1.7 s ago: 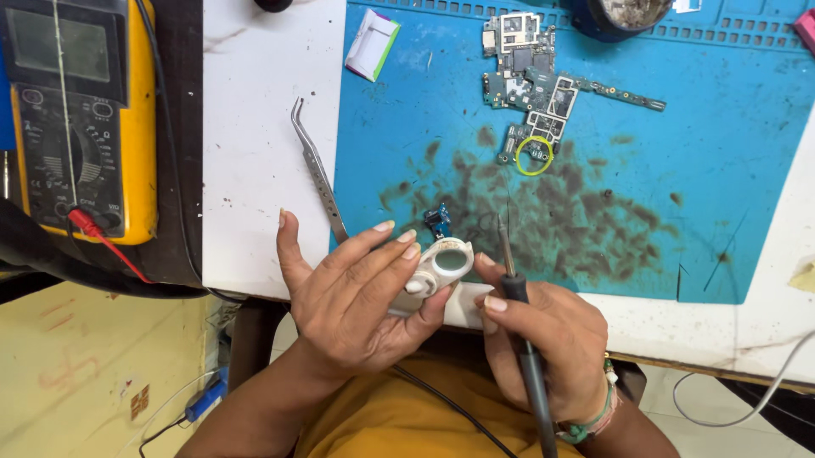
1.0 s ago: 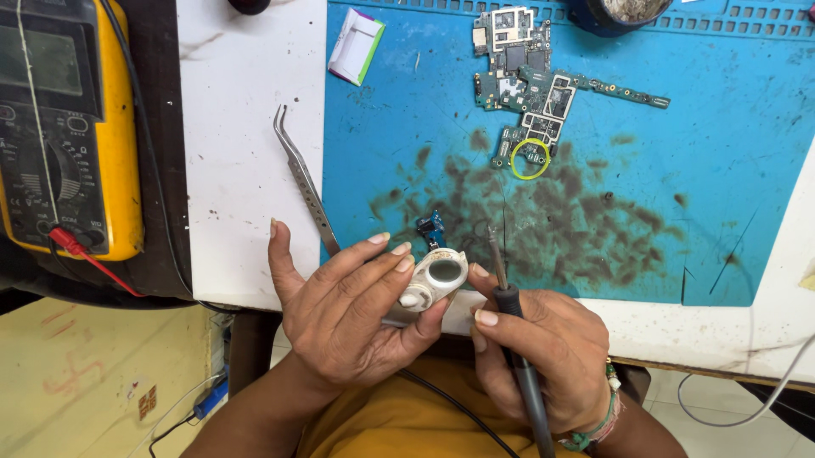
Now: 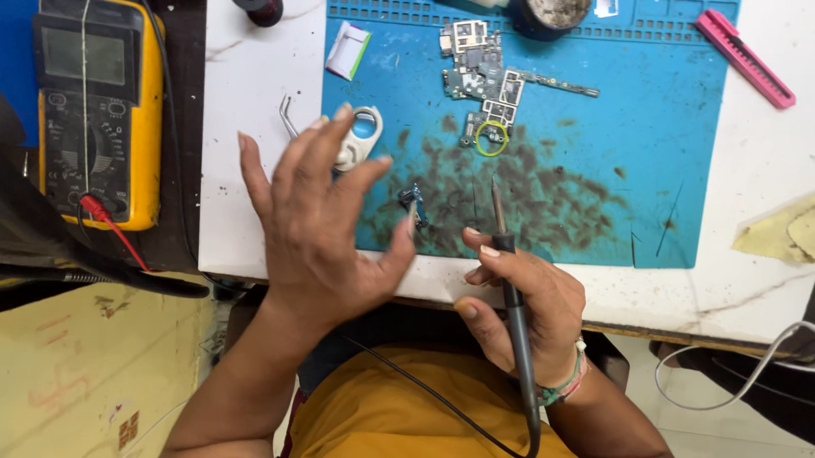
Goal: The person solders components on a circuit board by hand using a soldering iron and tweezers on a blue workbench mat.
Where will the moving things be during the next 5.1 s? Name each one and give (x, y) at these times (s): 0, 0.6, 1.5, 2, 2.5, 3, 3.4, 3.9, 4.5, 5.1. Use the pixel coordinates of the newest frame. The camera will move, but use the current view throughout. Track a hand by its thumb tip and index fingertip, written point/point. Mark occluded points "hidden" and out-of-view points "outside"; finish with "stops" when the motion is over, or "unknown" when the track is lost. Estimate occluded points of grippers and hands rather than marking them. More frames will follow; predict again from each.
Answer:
soldering iron: (516, 312) (540, 317) (529, 324) (521, 322) stops
small blue circuit board: (413, 202) (413, 202) (422, 203) (427, 204) stops
left hand: (408, 214)/(382, 161) (429, 248)/(413, 195) unknown
right hand: (462, 296)/(489, 249) (520, 297)/(532, 258) (480, 277)/(487, 267) (474, 277)/(481, 264) stops

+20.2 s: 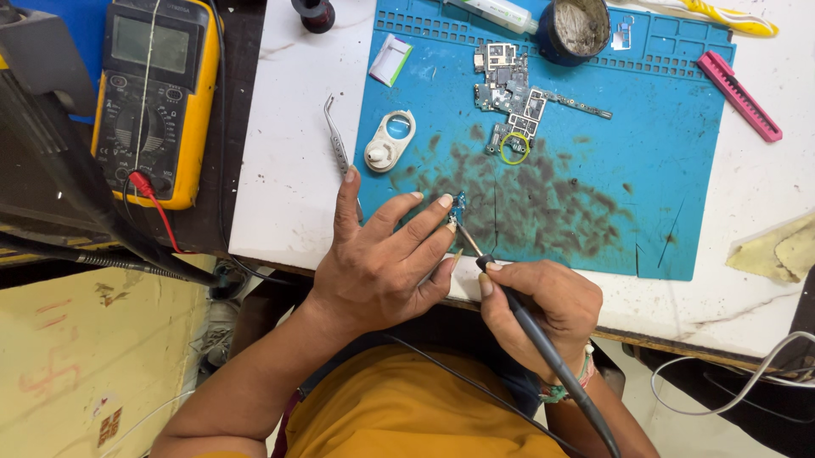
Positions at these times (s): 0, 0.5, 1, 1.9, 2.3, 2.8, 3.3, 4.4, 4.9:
left hand: (452, 257)/(448, 226) (452, 257)/(449, 227) (452, 257)/(449, 227) (452, 257)/(450, 225) (439, 255)/(440, 215) (441, 239)/(448, 220) (440, 245)/(451, 222) (445, 255)/(451, 224) (446, 254)/(452, 226)
right hand: (488, 279)/(497, 269) (488, 278)/(497, 270) (488, 276)/(497, 269) (492, 275)/(501, 267) (501, 275)/(512, 263) (498, 282)/(510, 275) (492, 281)/(505, 275) stops

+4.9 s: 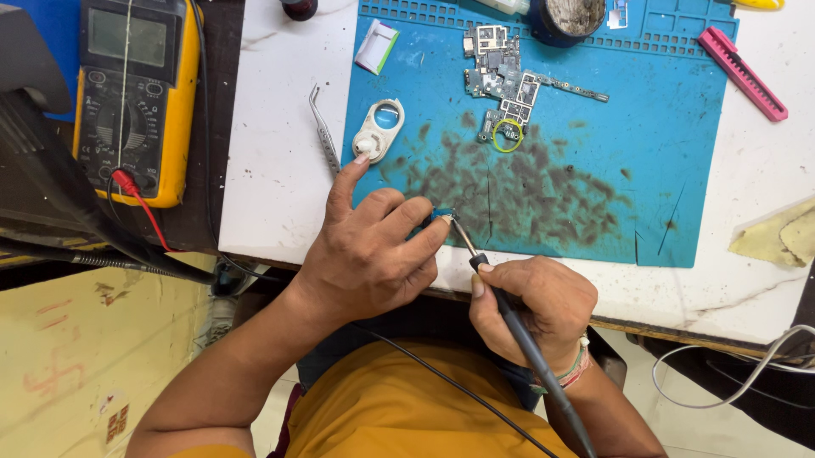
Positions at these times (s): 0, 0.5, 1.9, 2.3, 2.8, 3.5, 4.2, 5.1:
left hand: (438, 250)/(442, 221) (437, 249)/(441, 220) (437, 250)/(442, 220) (437, 250)/(443, 220) (437, 250)/(442, 220) (439, 250)/(442, 218) (433, 243)/(446, 210) (330, 201)/(266, 128)

